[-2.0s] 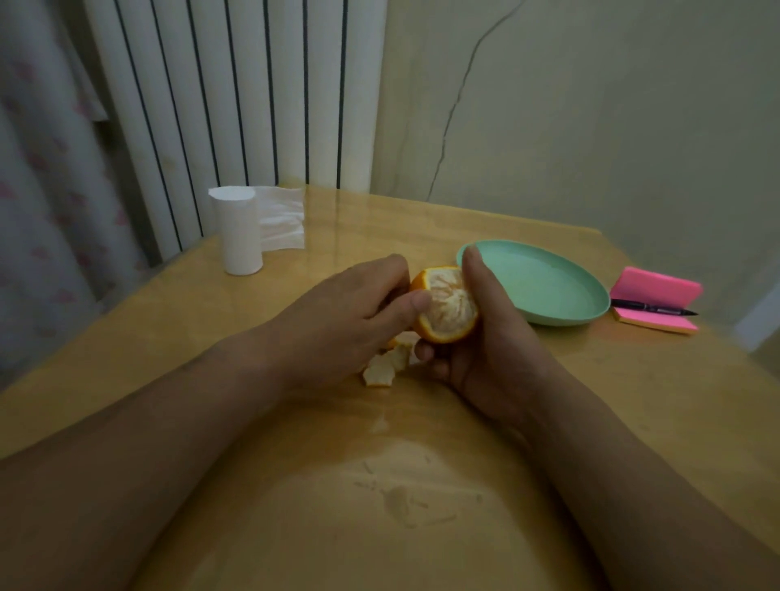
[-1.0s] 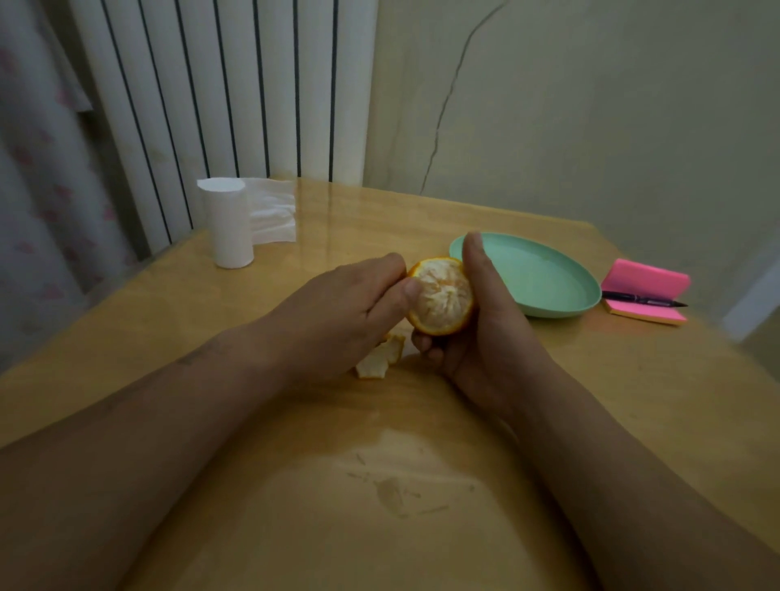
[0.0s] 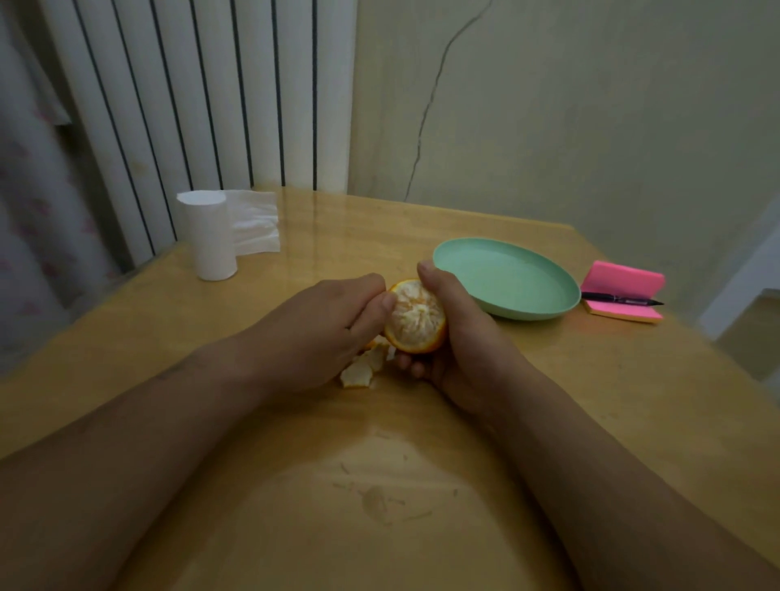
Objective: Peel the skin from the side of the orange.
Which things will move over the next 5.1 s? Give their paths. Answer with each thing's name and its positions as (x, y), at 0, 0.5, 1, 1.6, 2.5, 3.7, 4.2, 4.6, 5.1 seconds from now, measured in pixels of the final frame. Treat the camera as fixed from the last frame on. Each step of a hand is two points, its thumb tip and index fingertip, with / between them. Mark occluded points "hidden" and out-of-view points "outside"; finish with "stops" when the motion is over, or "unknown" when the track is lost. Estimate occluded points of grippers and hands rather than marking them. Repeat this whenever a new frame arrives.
left hand: (395, 295)/(377, 325) (381, 282)/(374, 323) (382, 274)/(379, 315) (379, 327)/(367, 317) (383, 303)/(368, 323) (356, 320)/(353, 338) (392, 341)/(404, 273) (386, 304)/(389, 300) (394, 309)/(377, 320)
right hand: (415, 265)/(388, 312) (425, 264)/(392, 304) (426, 263)/(384, 295) (413, 256)/(395, 300) (408, 261)/(391, 325) (413, 254)/(393, 296) (416, 251)/(390, 297) (404, 259)/(371, 308) (408, 265)/(381, 320)

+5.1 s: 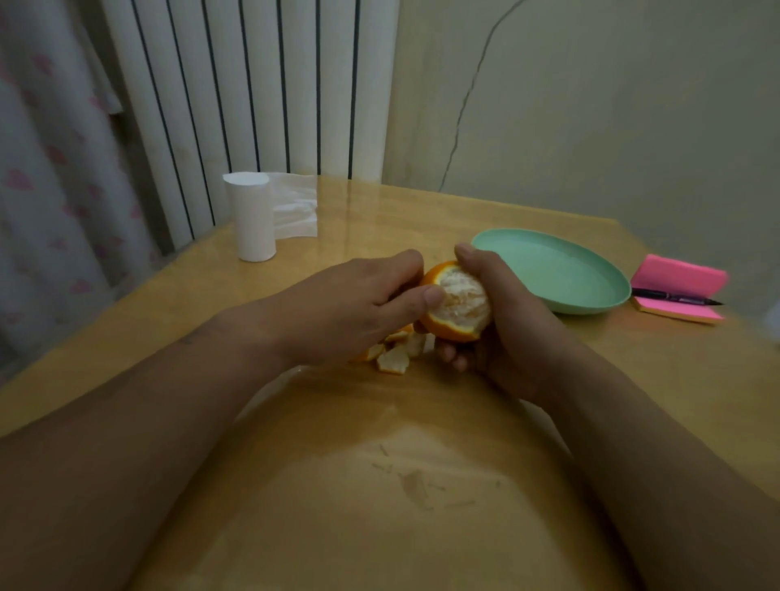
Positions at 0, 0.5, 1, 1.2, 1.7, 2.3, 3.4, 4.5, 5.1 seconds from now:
partly peeled orange: (456, 301) (455, 301) (458, 302) (452, 303) (473, 305) (449, 317) (449, 294) (456, 310) (458, 294)
left hand: (439, 291)/(419, 303) (430, 275)/(419, 296) (436, 279)/(419, 300) (426, 283)/(409, 302) (393, 249)/(383, 293) (436, 310)/(437, 287) (423, 273)/(420, 295) (421, 269)/(412, 304) (404, 236)/(406, 286)
right hand: (454, 247)/(423, 303) (452, 255)/(424, 302) (454, 252)/(432, 297) (449, 258)/(428, 306) (473, 256)/(438, 308) (440, 251)/(414, 303) (415, 334)/(431, 274) (449, 254)/(426, 284) (467, 236)/(421, 274)

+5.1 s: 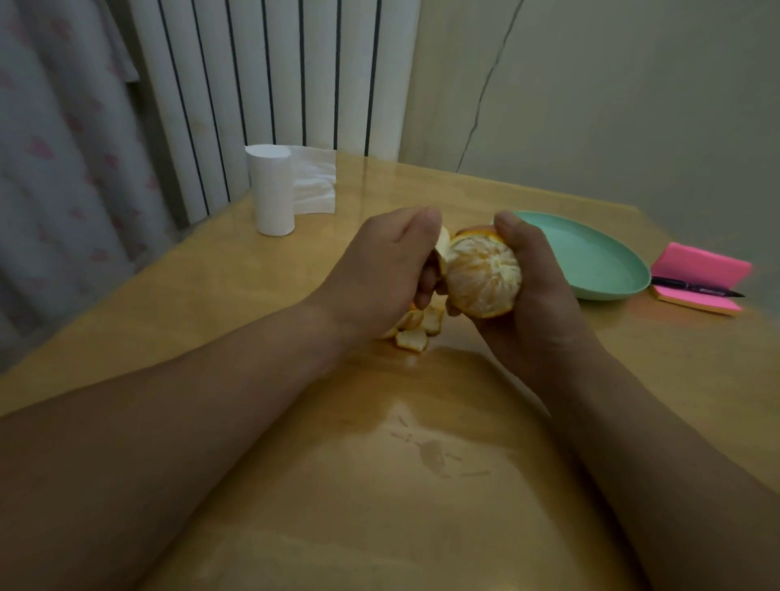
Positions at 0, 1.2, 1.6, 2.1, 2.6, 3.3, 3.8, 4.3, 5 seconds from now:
partly peeled orange: (481, 273) (478, 278) (471, 278) (494, 278) (477, 284) stops
left hand: (429, 213)/(429, 263) (457, 260)/(436, 275) (451, 249)/(428, 273) (444, 232)/(429, 261) (418, 287)/(418, 304) (425, 286)/(426, 296) (449, 267)/(452, 266) (452, 255)/(438, 280) (460, 256)/(441, 283)
right hand: (494, 215)/(447, 251) (476, 223)/(442, 263) (485, 209)/(437, 257) (495, 225)/(451, 245) (483, 218)/(445, 260) (479, 224)/(447, 272) (482, 239)/(445, 280) (482, 225)/(441, 270) (484, 220)/(441, 270)

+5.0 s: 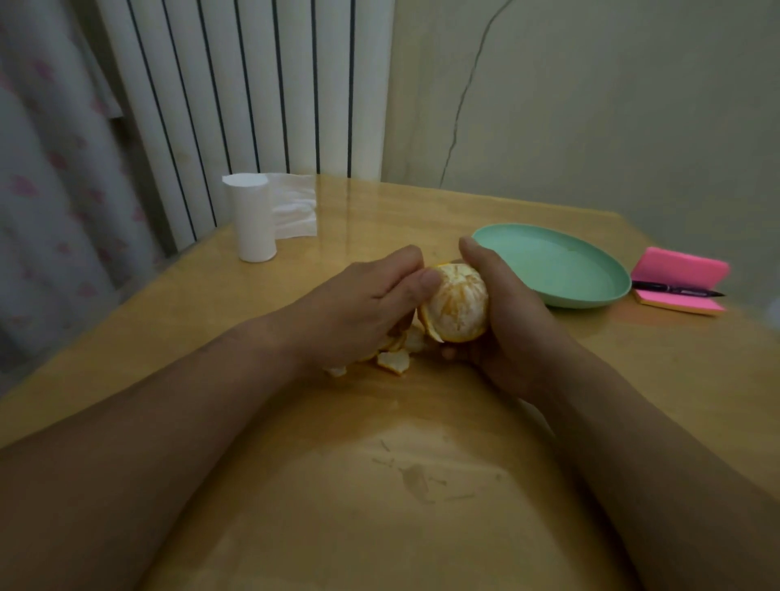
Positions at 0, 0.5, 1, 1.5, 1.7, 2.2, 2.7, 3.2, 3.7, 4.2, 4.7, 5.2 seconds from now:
partly peeled orange: (453, 302) (450, 292) (438, 301) (466, 284) (460, 288) (458, 291) (467, 283) (489, 265) (448, 301) (446, 308) (446, 313) (454, 309)
left hand: (434, 275)/(419, 303) (408, 254)/(400, 291) (419, 256)/(402, 285) (402, 277)/(407, 291) (412, 288)/(397, 314) (433, 268)/(414, 297) (437, 265)/(418, 291) (387, 234)/(396, 260) (403, 296)/(409, 310) (443, 295)/(429, 291) (429, 280)/(416, 301) (449, 291)/(424, 298)
right hand: (456, 238)/(417, 289) (458, 242)/(422, 266) (432, 246)/(404, 276) (469, 242)/(440, 250) (464, 245)/(435, 257) (458, 236)/(424, 268) (482, 219)/(433, 256) (500, 220)/(446, 250) (452, 239)/(420, 300) (448, 238)/(410, 294) (438, 264)/(412, 305) (443, 251)/(421, 286)

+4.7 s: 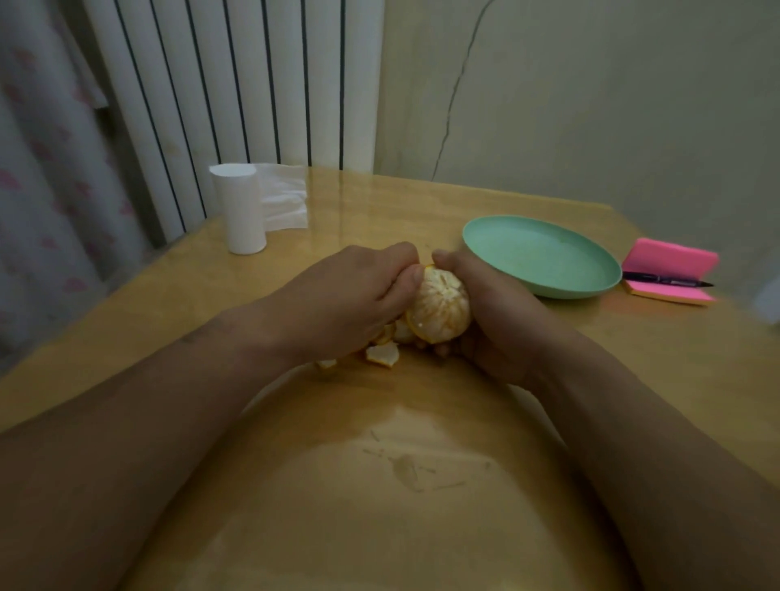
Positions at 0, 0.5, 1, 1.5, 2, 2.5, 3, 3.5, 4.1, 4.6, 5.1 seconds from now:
partly peeled orange: (438, 303) (445, 299) (442, 291) (447, 284) (435, 286) (450, 291) (443, 291) (433, 292) (442, 292) (480, 265) (451, 295)
left hand: (420, 270)/(407, 292) (439, 281)/(415, 288) (424, 257)/(406, 270) (430, 264)/(414, 275) (402, 232)/(396, 260) (383, 246)/(384, 287) (434, 311)/(412, 292) (403, 274)/(381, 286) (422, 278)/(398, 297) (385, 213)/(396, 238) (434, 299)/(421, 272)
right hand: (429, 254)/(403, 296) (434, 240)/(412, 277) (437, 241)/(418, 260) (445, 226)/(438, 249) (422, 267)/(418, 260) (454, 281)/(413, 282) (432, 258)/(416, 285) (420, 254)/(414, 267) (438, 251)/(421, 283) (488, 231)/(444, 243) (451, 241)/(428, 281)

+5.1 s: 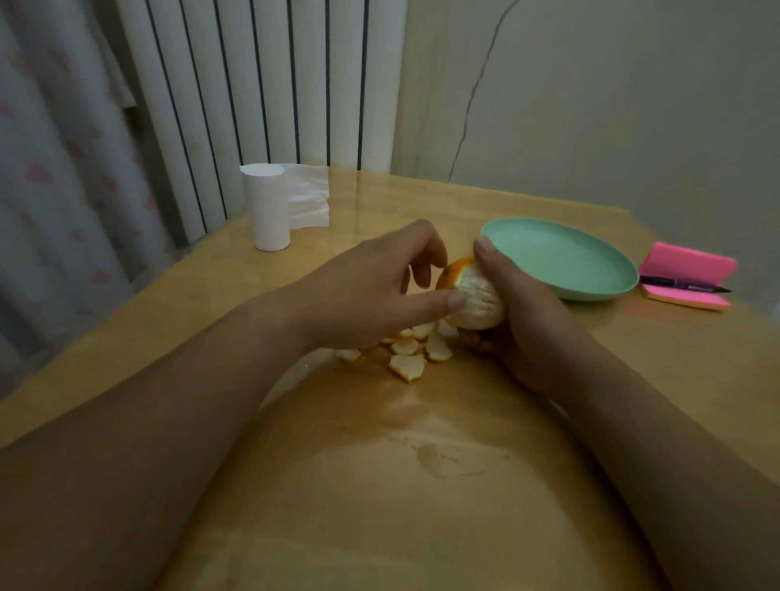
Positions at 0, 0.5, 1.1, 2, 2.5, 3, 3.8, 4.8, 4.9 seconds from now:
partly peeled orange: (473, 294) (473, 296) (467, 304) (467, 290) (467, 272) (491, 273) (473, 272) (483, 313) (484, 316)
left hand: (457, 297)/(444, 271) (457, 282)/(444, 280) (454, 282)/(429, 298) (461, 261)/(429, 293) (425, 231)/(425, 262) (435, 281)/(403, 314) (447, 298)/(448, 263) (472, 297)/(449, 302) (471, 301)/(447, 304)
right hand: (474, 242)/(450, 280) (471, 252)/(447, 274) (463, 253)/(447, 287) (468, 249)/(447, 262) (477, 248)/(453, 236) (498, 231)/(463, 251) (442, 292)/(467, 240) (471, 255)/(443, 289) (471, 259)/(443, 295)

